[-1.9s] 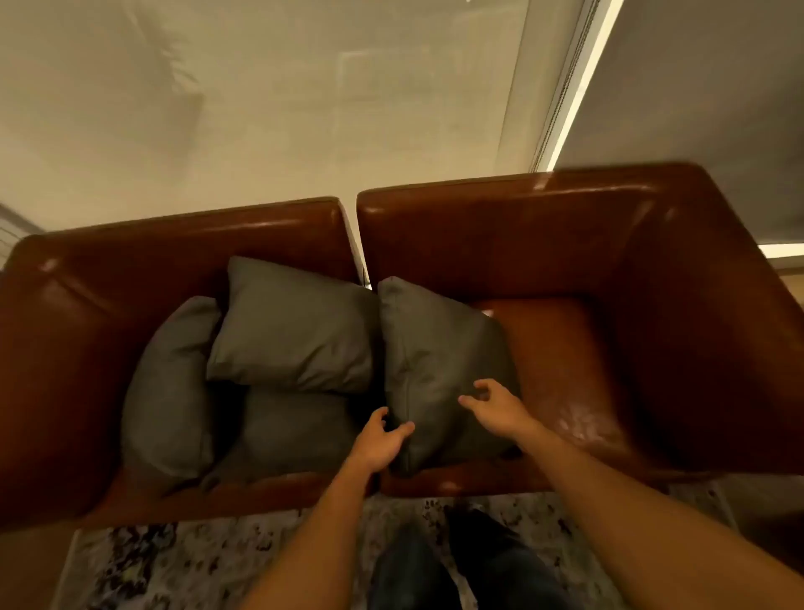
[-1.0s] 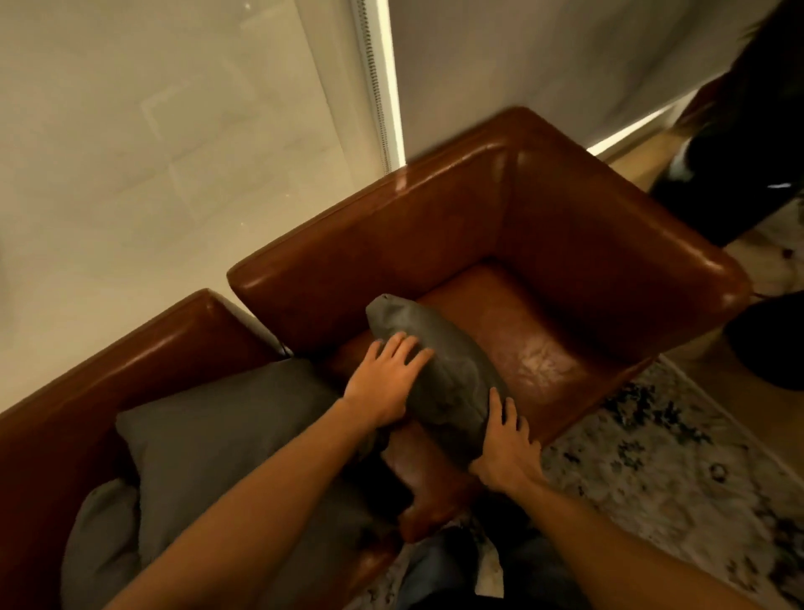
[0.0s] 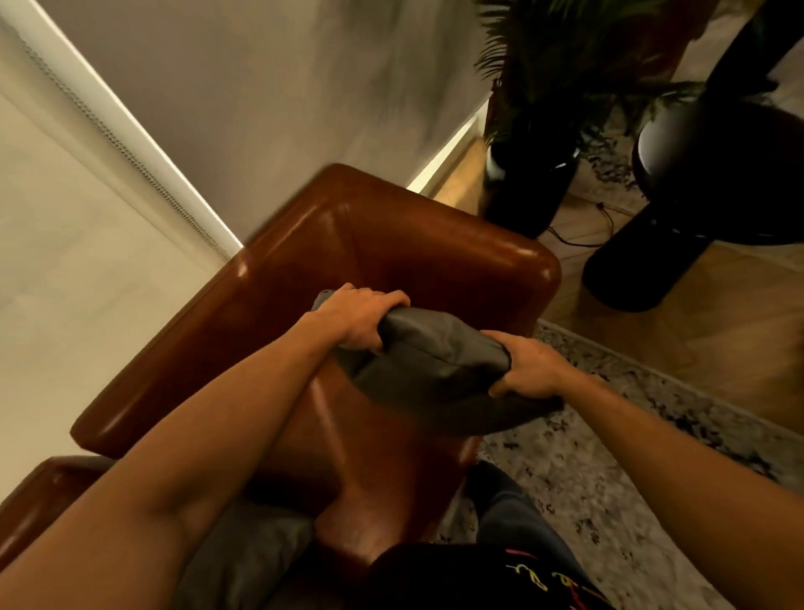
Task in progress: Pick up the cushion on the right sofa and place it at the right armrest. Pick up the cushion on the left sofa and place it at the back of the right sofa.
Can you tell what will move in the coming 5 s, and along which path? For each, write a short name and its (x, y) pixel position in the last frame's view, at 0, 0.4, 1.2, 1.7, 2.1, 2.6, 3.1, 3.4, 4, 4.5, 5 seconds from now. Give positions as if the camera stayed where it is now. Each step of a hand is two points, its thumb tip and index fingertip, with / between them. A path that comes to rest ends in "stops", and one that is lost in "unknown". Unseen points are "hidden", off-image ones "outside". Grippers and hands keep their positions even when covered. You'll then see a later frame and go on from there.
dark grey cushion: (433, 371) (467, 352) (473, 334) stops
dark grey cushion: (245, 553) (245, 553) (245, 553) (245, 553) (245, 553) (245, 553) (245, 553) outside (51, 575) (232, 355) (306, 287)
left hand: (384, 351)/(407, 305) (436, 319)/(452, 288) (420, 247)/(426, 244) (415, 251)/(407, 240) (356, 354)/(342, 343) outside outside outside outside/(3, 609) (199, 398)/(155, 327) (281, 331)/(252, 293)
right hand: (489, 394)/(478, 330) (523, 355)/(509, 307) (548, 297)/(551, 304) (539, 278)/(550, 269) (403, 331)/(397, 324) (235, 536)/(239, 523) outside outside (158, 471)/(20, 487) (287, 310)/(232, 284) (338, 272)/(301, 255)

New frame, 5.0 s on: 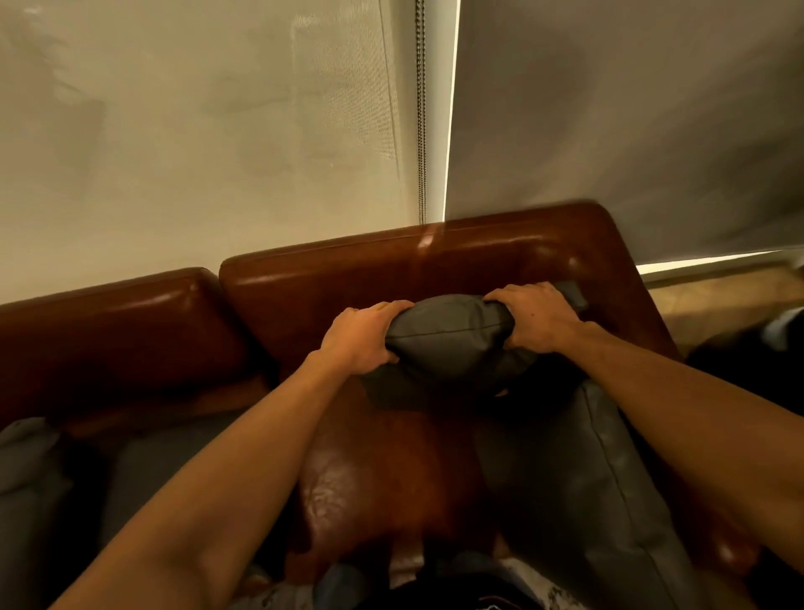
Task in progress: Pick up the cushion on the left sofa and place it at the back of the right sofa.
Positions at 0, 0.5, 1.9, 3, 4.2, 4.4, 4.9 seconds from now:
dark grey cushion: (459, 346) (455, 337) (466, 326) stops
dark grey cushion: (28, 503) (28, 503) (28, 503) (45, 533) (161, 369) (201, 359) (281, 331)
left hand: (403, 357)/(411, 299) (397, 327)/(388, 279) outside outside outside (19, 464)/(40, 382) (112, 320)/(142, 316)
right hand: (501, 346)/(483, 296) (507, 319)/(497, 269) outside/(60, 585) outside/(67, 418) (151, 290)/(186, 316) (207, 305)/(244, 306) (292, 311)/(333, 311)

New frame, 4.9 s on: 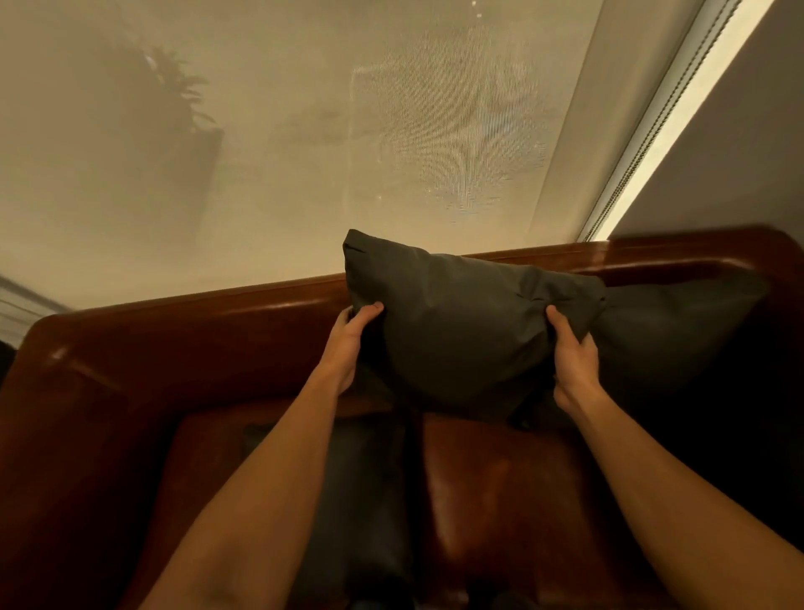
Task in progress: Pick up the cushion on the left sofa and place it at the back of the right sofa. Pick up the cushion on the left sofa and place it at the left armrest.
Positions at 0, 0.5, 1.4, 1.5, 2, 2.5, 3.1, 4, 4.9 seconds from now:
dark grey cushion: (465, 333) (447, 354) (458, 354) stops
dark grey cushion: (352, 503) (352, 503) (352, 503) (352, 503) (330, 502) (311, 504) (274, 455) (288, 383) (247, 397)
left hand: (385, 302)/(375, 305) (379, 323)/(385, 337) (296, 480)/(298, 490) (276, 506)/(278, 516) (242, 509)/(231, 531) (236, 511)/(234, 509) (239, 485)/(218, 444) (237, 391)/(227, 336) (160, 416)/(151, 378)
right hand: (547, 307)/(558, 312) (501, 313)/(520, 321) (366, 446)/(378, 450) (341, 461)/(356, 467) (356, 459)/(389, 472) (321, 454)/(360, 463) (295, 446)/(297, 375) (298, 375)/(312, 325) (259, 377)/(257, 337)

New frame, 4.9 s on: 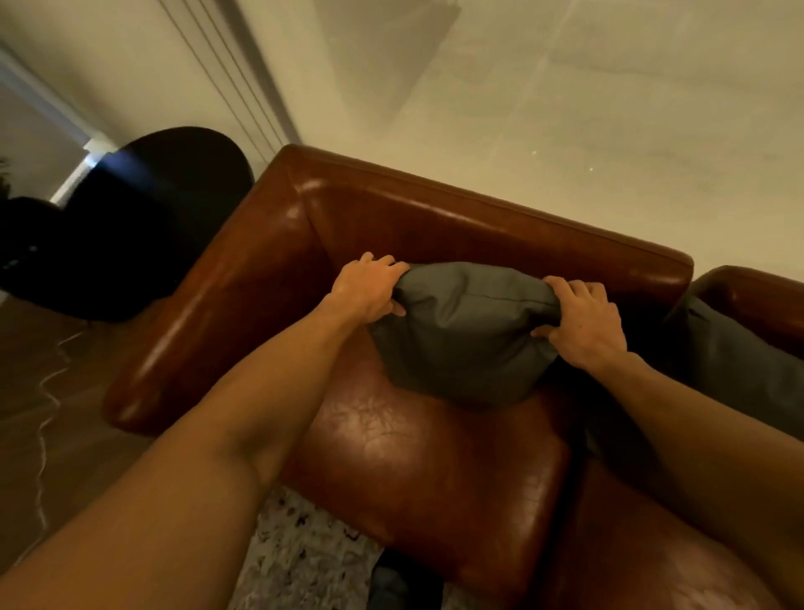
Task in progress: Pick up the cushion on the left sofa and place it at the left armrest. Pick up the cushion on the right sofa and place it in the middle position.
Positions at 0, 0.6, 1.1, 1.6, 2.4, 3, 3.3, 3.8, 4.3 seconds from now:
dark grey cushion: (722, 377) (722, 377) (722, 377) (722, 377) (722, 377) (741, 427) (720, 438) (651, 393) (505, 346)
dark grey cushion: (467, 330) (281, 332) (234, 379) (219, 384) (317, 397) stops
left hand: (406, 313)/(405, 265) (238, 363)/(218, 333) (188, 427)/(162, 399) (111, 447)/(114, 448) (376, 365)/(378, 361) (715, 392)/(720, 309) (690, 396)/(718, 332) (597, 346)/(591, 318) (442, 295)/(440, 271)
right hand: (533, 329)/(549, 280) (332, 282)/(313, 243) (275, 325)/(245, 285) (249, 278)/(274, 276) (489, 279)/(485, 279) outside outside (758, 431)/(787, 385) (557, 357)/(586, 318)

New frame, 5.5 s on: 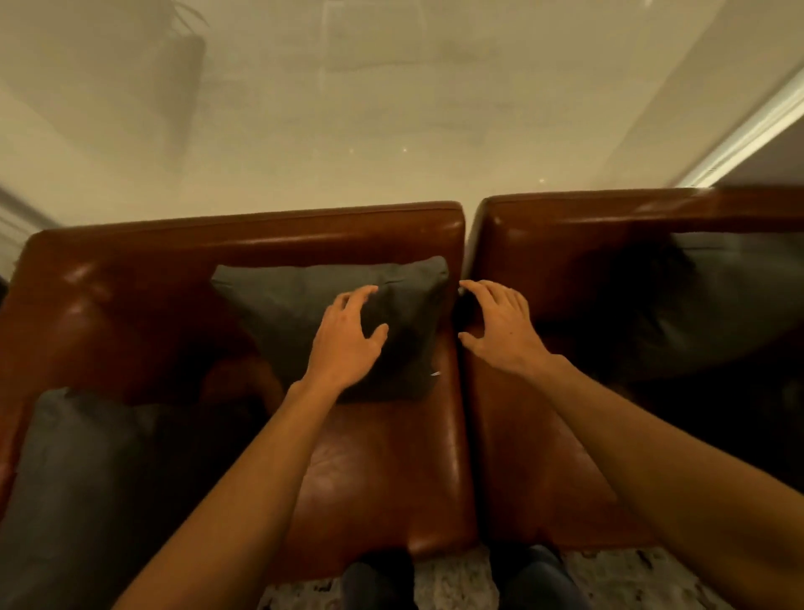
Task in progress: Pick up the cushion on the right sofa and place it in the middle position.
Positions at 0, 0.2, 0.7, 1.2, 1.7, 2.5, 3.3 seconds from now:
dark grey cushion: (710, 302) (710, 302) (700, 302) (683, 312) (611, 312) (605, 306) (597, 307)
left hand: (386, 323)/(374, 285) (496, 311)/(485, 271) (741, 283)/(721, 224) (711, 280)/(710, 245) (624, 277)/(625, 245) (599, 266)/(576, 224) (587, 248)/(562, 232)
right hand: (461, 334)/(465, 279) (559, 316)/(564, 259) outside (798, 307)/outside (709, 296)/(723, 245) (730, 266)/(779, 226) (768, 254)/(760, 275)

